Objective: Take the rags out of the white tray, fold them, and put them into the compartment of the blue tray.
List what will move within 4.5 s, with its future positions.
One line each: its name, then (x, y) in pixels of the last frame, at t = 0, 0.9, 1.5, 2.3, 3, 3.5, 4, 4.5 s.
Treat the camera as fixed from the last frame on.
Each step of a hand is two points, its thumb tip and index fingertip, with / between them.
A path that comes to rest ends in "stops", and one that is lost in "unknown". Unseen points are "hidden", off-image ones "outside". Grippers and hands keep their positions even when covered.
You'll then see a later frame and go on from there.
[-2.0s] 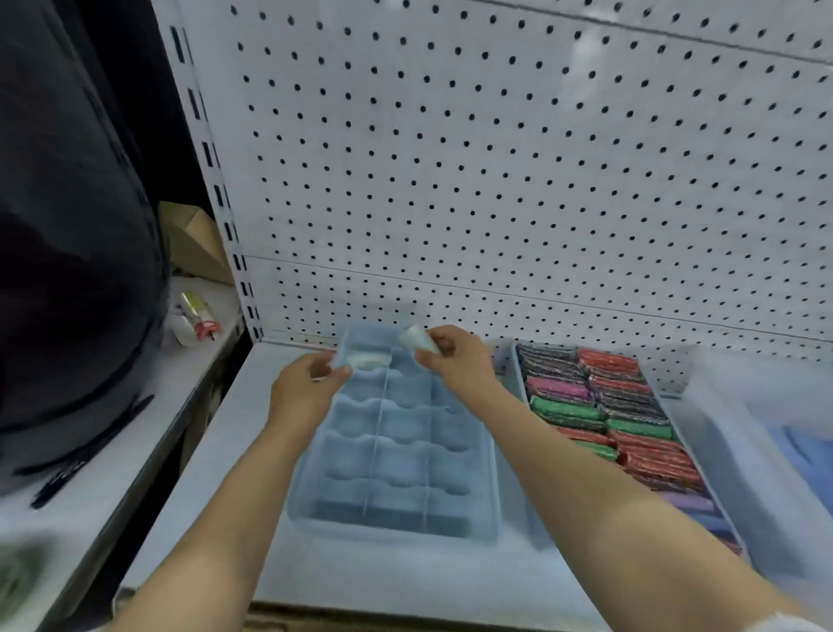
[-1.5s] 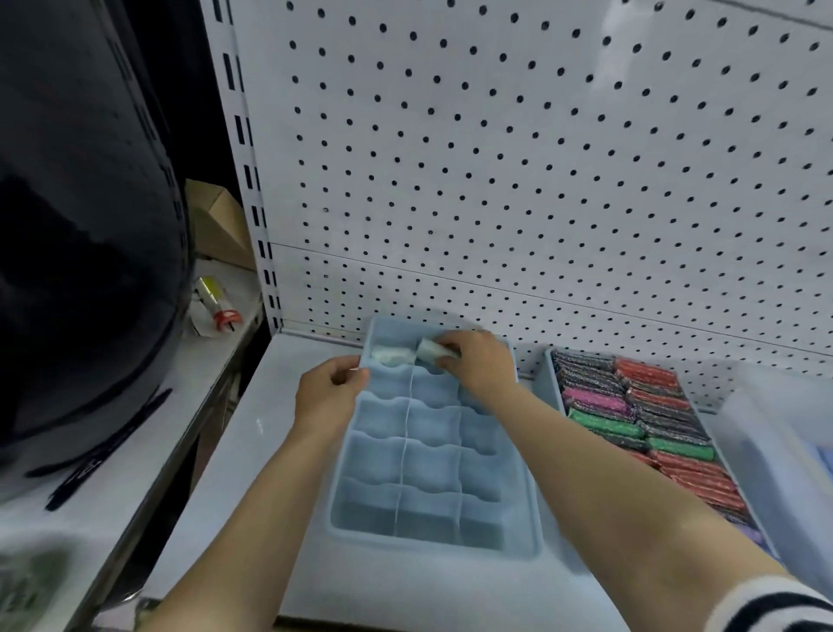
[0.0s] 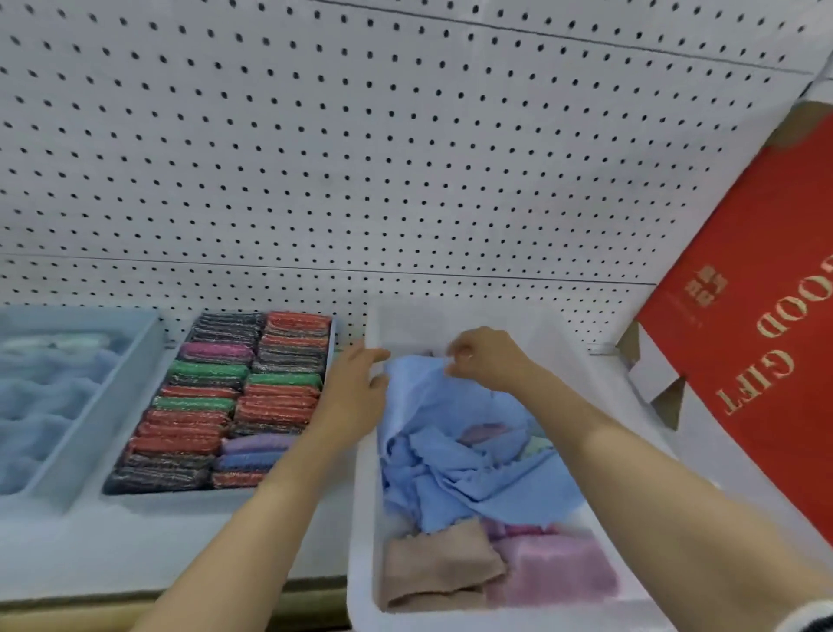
blue rag: (423, 391) (457, 354) (458, 323) (457, 296) (494, 278) (483, 277) (490, 232) (511, 233)
left hand: (381, 374)/(386, 352) (441, 275)/(444, 280) (429, 226)/(414, 239) (438, 179)/(438, 183) (469, 162)/(426, 162) (454, 170)/(455, 166) (431, 112)/(440, 108) (526, 54)/(533, 33)
right hand: (448, 374)/(450, 361) (479, 274)/(479, 282) (507, 313)/(502, 311) (498, 203)/(485, 186) (516, 185)/(528, 142) (547, 186)/(549, 176) (579, 129)/(571, 128) (564, 51)/(521, 63)

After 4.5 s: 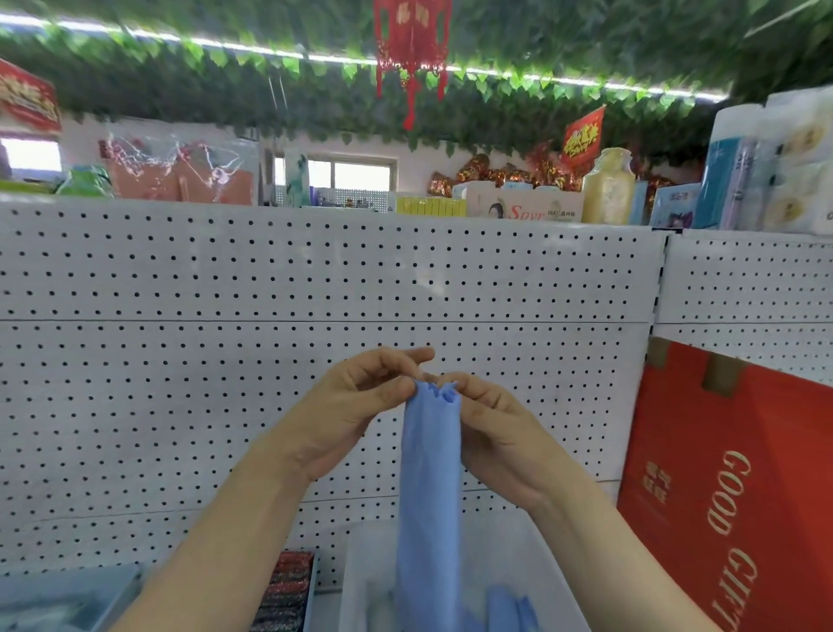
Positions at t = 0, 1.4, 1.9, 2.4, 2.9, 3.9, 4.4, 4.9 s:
blue rag: (431, 502) (412, 524) (432, 471) (452, 458) (445, 492) (170, 484) outside (70, 591)
left hand: (425, 389)/(424, 385) (384, 402)/(377, 382) (408, 472)/(413, 458) (443, 464)/(438, 459) (431, 468)/(403, 449) (167, 470)/(165, 457) outside outside
right hand: (442, 394)/(424, 392) (401, 512)/(391, 509) (421, 427)/(415, 423) (448, 403)/(445, 415) (458, 491)/(453, 438) (205, 473)/(205, 454) (6, 551)/(32, 530) (79, 603)/(91, 577)

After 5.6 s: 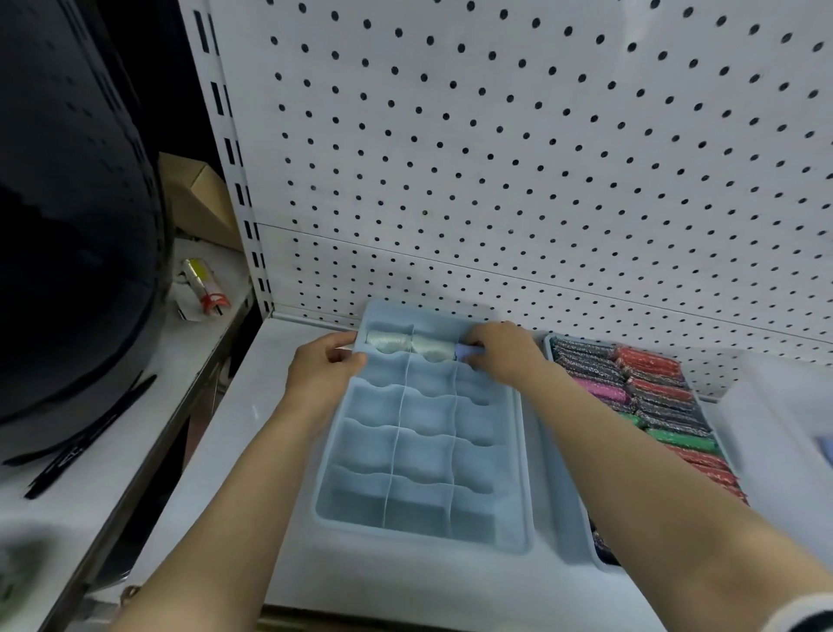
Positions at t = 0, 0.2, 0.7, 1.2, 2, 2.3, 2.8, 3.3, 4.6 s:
blue rag: (467, 352) (469, 351) (488, 361) stops
blue rag: hidden hidden hidden (745, 452) outside outside outside outside outside
left hand: (360, 356)/(364, 337) (361, 357)/(361, 339) (682, 364)/(649, 337) (829, 473)/(817, 457) outside outside outside outside outside
right hand: (474, 355)/(473, 355) (471, 352)/(469, 352) (723, 345)/(707, 328) (809, 488)/(796, 446) outside outside outside outside outside

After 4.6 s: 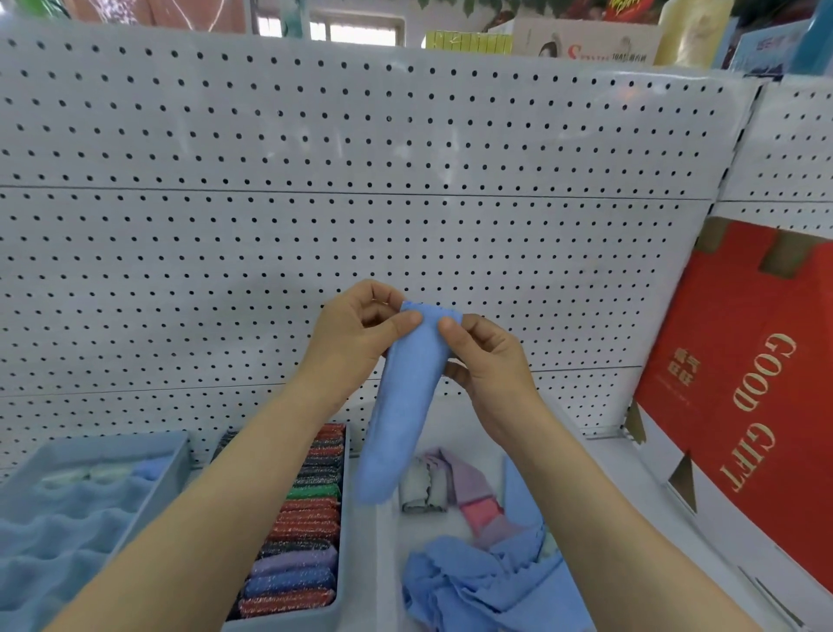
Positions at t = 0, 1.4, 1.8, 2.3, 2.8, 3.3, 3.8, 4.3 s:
blue rag: (405, 397) (427, 338) (426, 349) (439, 365) (395, 352) (130, 377) (28, 463) (38, 499)
left hand: (415, 314)/(407, 307) (418, 357)/(427, 370) (415, 351)/(412, 354) (428, 374)/(425, 345) (375, 337)/(371, 324) (140, 377)/(131, 359) outside outside/(1, 495)
right hand: (439, 324)/(432, 329) (427, 301)/(425, 295) (430, 323)/(439, 312) (446, 378)/(438, 344) (411, 341)/(400, 330) (156, 383)/(162, 360) (26, 486)/(46, 467) (38, 503)/(51, 499)

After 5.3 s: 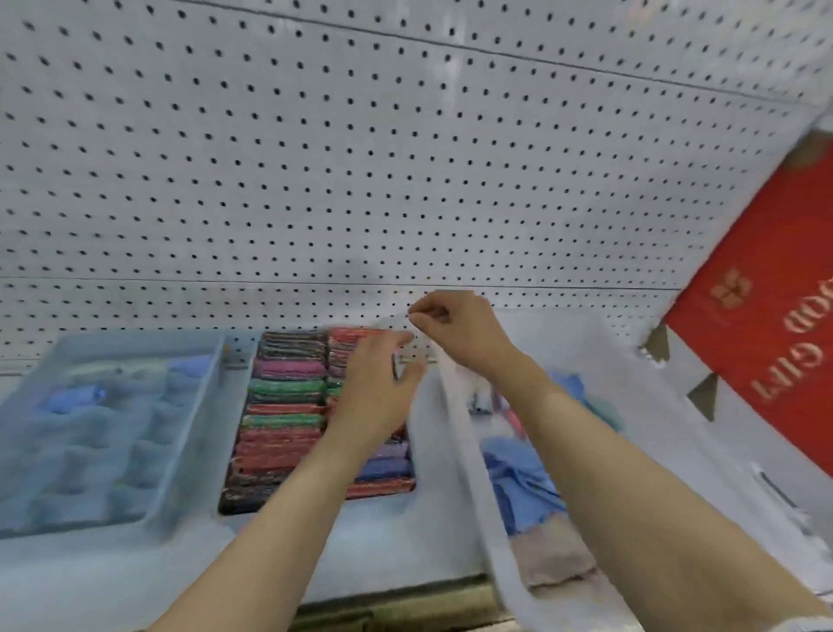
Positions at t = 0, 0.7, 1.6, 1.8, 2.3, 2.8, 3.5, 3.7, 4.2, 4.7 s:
blue rag: (570, 388) (553, 396) (538, 283) (528, 279) (523, 234) (539, 257) (542, 218) (560, 242) (538, 237) (519, 264)
left hand: (420, 357)/(412, 333) (468, 388)/(462, 363) (535, 199)/(537, 192) (526, 179)/(520, 183) (495, 131)/(491, 122) (497, 165)/(501, 150) (510, 88)/(545, 72) (547, 98)/(559, 71) (542, 16)/(505, 84) (499, 128)/(505, 125)
right hand: (414, 319)/(413, 319) (551, 380)/(558, 392) (566, 234)/(574, 185) (555, 216)/(565, 204) (593, 161)/(591, 153) (585, 165)/(593, 165) (626, 119)/(608, 103) (604, 102)/(599, 76) (558, 117)/(557, 120) (505, 231)/(482, 234)

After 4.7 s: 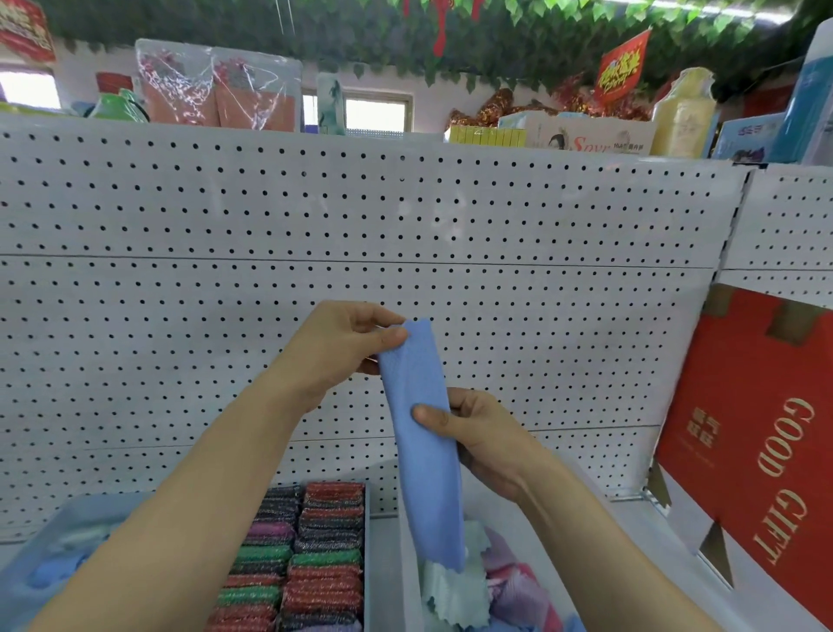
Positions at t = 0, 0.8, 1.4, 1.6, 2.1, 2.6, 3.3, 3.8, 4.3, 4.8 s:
blue rag: (424, 440) (433, 391) (439, 379) (430, 389) (435, 381) (430, 387) (393, 412) (157, 416) (108, 532) (113, 558)
left hand: (403, 333)/(407, 330) (401, 370)/(428, 390) (428, 370)/(401, 354) (420, 377)/(406, 363) (421, 401)/(419, 389) (413, 388)/(400, 362) (371, 386)/(373, 386) (141, 402)/(131, 401) (15, 550)/(19, 537) (8, 577)/(22, 566)
right hand: (412, 412)/(401, 411) (434, 347)/(423, 332) (439, 340)/(435, 334) (435, 346)/(420, 345) (437, 344)/(427, 342) (440, 391)/(453, 336) (395, 386)/(393, 389) (165, 395)/(160, 397) (95, 543)/(114, 523) (120, 559)/(121, 542)

